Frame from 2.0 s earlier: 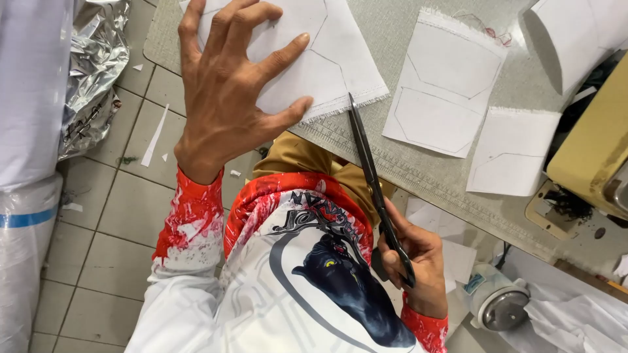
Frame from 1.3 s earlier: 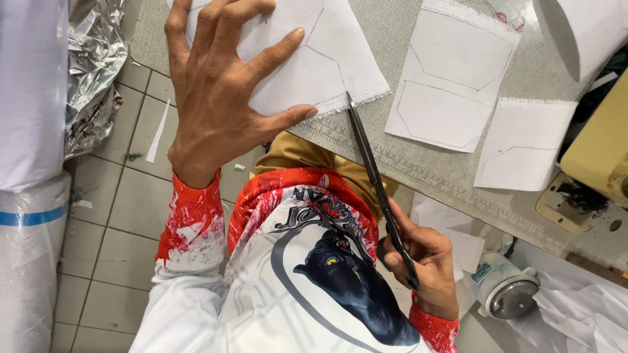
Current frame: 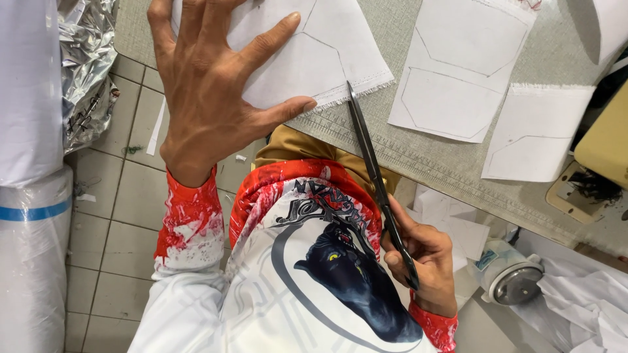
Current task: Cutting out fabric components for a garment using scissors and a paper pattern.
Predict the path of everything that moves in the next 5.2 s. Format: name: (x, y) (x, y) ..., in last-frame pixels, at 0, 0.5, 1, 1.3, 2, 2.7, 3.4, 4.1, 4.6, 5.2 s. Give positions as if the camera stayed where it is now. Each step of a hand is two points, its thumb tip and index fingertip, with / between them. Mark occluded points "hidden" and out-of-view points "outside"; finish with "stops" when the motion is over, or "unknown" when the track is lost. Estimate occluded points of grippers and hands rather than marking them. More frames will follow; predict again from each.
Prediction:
black tailor's scissors: (380, 189) (381, 190) (379, 182) (377, 180) (377, 179) (374, 172) (373, 163) (373, 166) (373, 189) (387, 201)
white fabric piece with traced outlines: (286, 37) (286, 38) (285, 36) (286, 37) (288, 33) (288, 33) (289, 31) (291, 29) (288, 48) (302, 72)
left hand: (324, 97)/(296, 16) (325, 96)/(297, 15) (323, 96)/(294, 16) (325, 95)/(295, 14) (326, 95)/(295, 14) (328, 95)/(296, 17) (328, 94)/(296, 15) (328, 97)/(297, 17) (291, 113)/(326, 48) (354, 131)/(331, 70)
right hand: (385, 256)/(392, 199) (385, 255)/(391, 198) (386, 248)/(390, 191) (384, 248)/(390, 193) (384, 248)/(389, 191) (379, 242)/(387, 189) (379, 234)/(387, 176) (381, 237)/(385, 178) (390, 258)/(380, 192) (399, 273)/(399, 208)

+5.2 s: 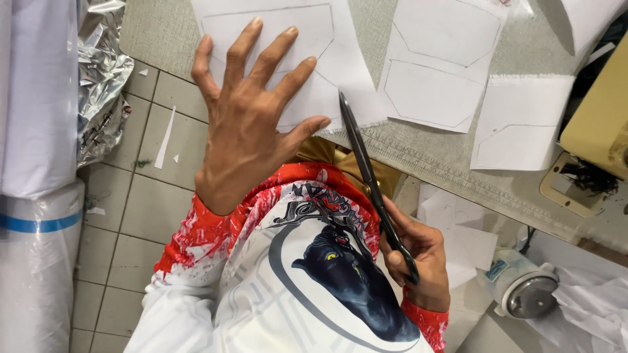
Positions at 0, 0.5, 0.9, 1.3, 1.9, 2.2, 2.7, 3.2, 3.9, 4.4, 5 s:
black tailor's scissors: (375, 189) (449, 204) (451, 191) (452, 209) (412, 212) (410, 206) (408, 203) (409, 202) (414, 202) (417, 199) (416, 195)
white fabric piece with traced outlines: (285, 64) (305, 36) outside (337, 69) (339, 76) (342, 77) (340, 76) (340, 77) (339, 81) (334, 85) (334, 82)
left hand: (336, 118)/(312, 62) (347, 85)/(419, 59) (328, 59)/outside (372, 128)/(364, 66) (379, 156)/(369, 78) (371, 157)/(372, 81) (375, 144)/(371, 82) (373, 127)/(369, 81) (370, 127)/(368, 82) (362, 135)/(363, 82) (363, 132)/(363, 81)
right hand: (387, 258)/(387, 198) (447, 270)/(456, 216) (442, 250)/(456, 203) (448, 269)/(459, 214) (436, 282)/(423, 226) (444, 267)/(419, 216) (449, 258)/(420, 214) (432, 263)/(425, 215) (431, 266)/(431, 213) (437, 264)/(436, 212) (436, 260)/(434, 207)

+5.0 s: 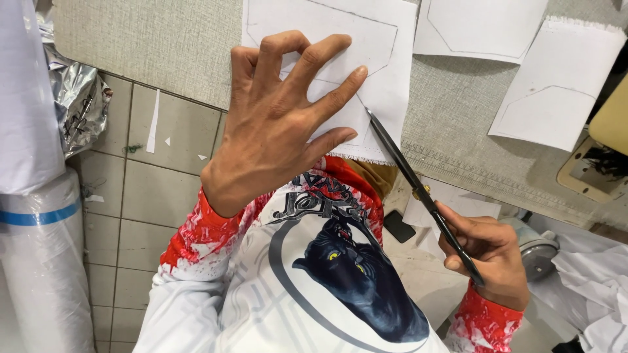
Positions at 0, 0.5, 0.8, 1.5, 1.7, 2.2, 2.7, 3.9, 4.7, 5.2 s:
black tailor's scissors: (421, 191) (420, 188) (420, 188) (417, 185) (417, 184) (415, 182) (412, 178) (427, 213) (415, 209) (462, 201)
white fabric piece with traced outlines: (326, 75) (325, 74) (326, 74) (325, 74) (327, 74) (326, 73) (326, 74) (320, 41) (338, 37) (335, 42)
left hand: (362, 132)/(360, 73) (363, 131)/(361, 74) (357, 135)/(360, 74) (364, 140)/(350, 30) (361, 140)/(351, 30) (370, 139)/(350, 27) (368, 137)/(351, 28) (293, 53)/outside (319, 119)/(355, 21) (317, 120)/(349, 26)
right hand: (443, 264)/(441, 204) (442, 261)/(441, 201) (440, 263)/(442, 202) (438, 260)/(440, 200) (441, 260)/(438, 199) (436, 257)/(435, 195) (434, 254)/(432, 192) (440, 285)/(449, 227) (443, 290)/(428, 218) (490, 278)/(472, 215)

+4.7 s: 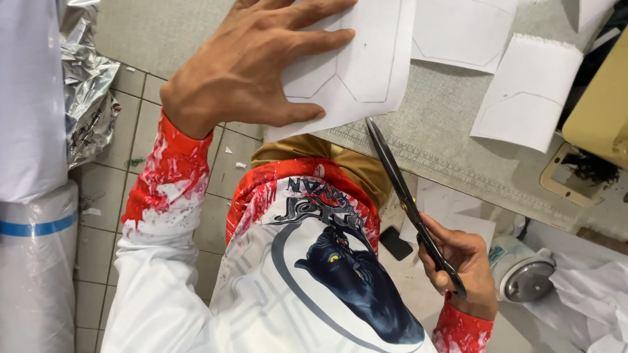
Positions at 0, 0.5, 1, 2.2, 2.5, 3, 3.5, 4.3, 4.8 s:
black tailor's scissors: (409, 206) (452, 197) (398, 193) (402, 189) (400, 192) (405, 192) (405, 185) (407, 183) (406, 180)
right hand: (437, 280)/(421, 216) (480, 266)/(462, 211) (430, 265)/(412, 205) (422, 256)/(417, 201) (420, 257)/(415, 203) (425, 256)/(422, 204) (430, 250)/(421, 198) (433, 251)/(427, 197) (431, 249)/(427, 192)

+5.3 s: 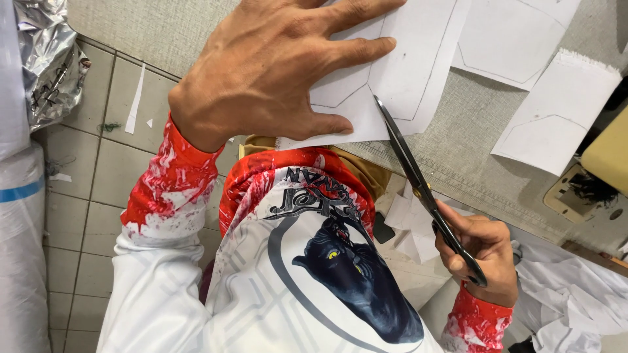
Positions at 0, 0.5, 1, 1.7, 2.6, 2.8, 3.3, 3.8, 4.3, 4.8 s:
black tailor's scissors: (423, 190) (424, 191) (422, 187) (421, 183) (423, 196) (427, 212) (439, 207) (432, 235) (433, 204) (417, 170)
white fabric piece with traced outlines: (373, 56) (374, 56) (372, 55) (370, 54) (373, 36) (372, 21) (306, 52) (340, 103) (350, 108) (354, 105)
angular white fabric offcut: hidden hidden hidden hidden (354, 127) (360, 118) (391, 145) (425, 163) (464, 158) (456, 144)
left hand: (348, 127)/(388, 46) (349, 129)/(386, 50) (349, 128)/(384, 47) (347, 127)/(382, 47) (350, 137)/(392, 31) (378, 143)/(385, 9) (343, 69)/(273, 15) (371, 123)/(375, 49) (388, 127)/(389, 39) (398, 126)/(387, 40)
right hand: (447, 266)/(440, 205) (444, 266)/(442, 204) (444, 264)/(440, 201) (443, 259)/(439, 196) (439, 266)/(440, 208) (439, 281)/(444, 226) (429, 269)/(447, 217) (417, 299)/(445, 247) (454, 290)/(441, 215) (436, 255)/(429, 187)

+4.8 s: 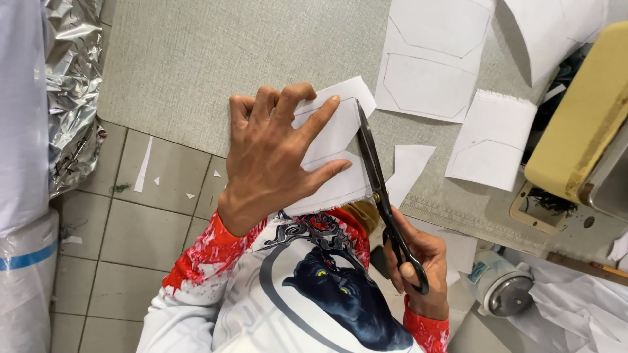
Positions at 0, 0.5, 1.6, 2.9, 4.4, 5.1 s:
right hand: (404, 268)/(396, 210) (396, 267)/(388, 208) (379, 263)/(386, 209) (383, 261)/(388, 209) (385, 255)/(394, 214) (385, 256)/(395, 205)

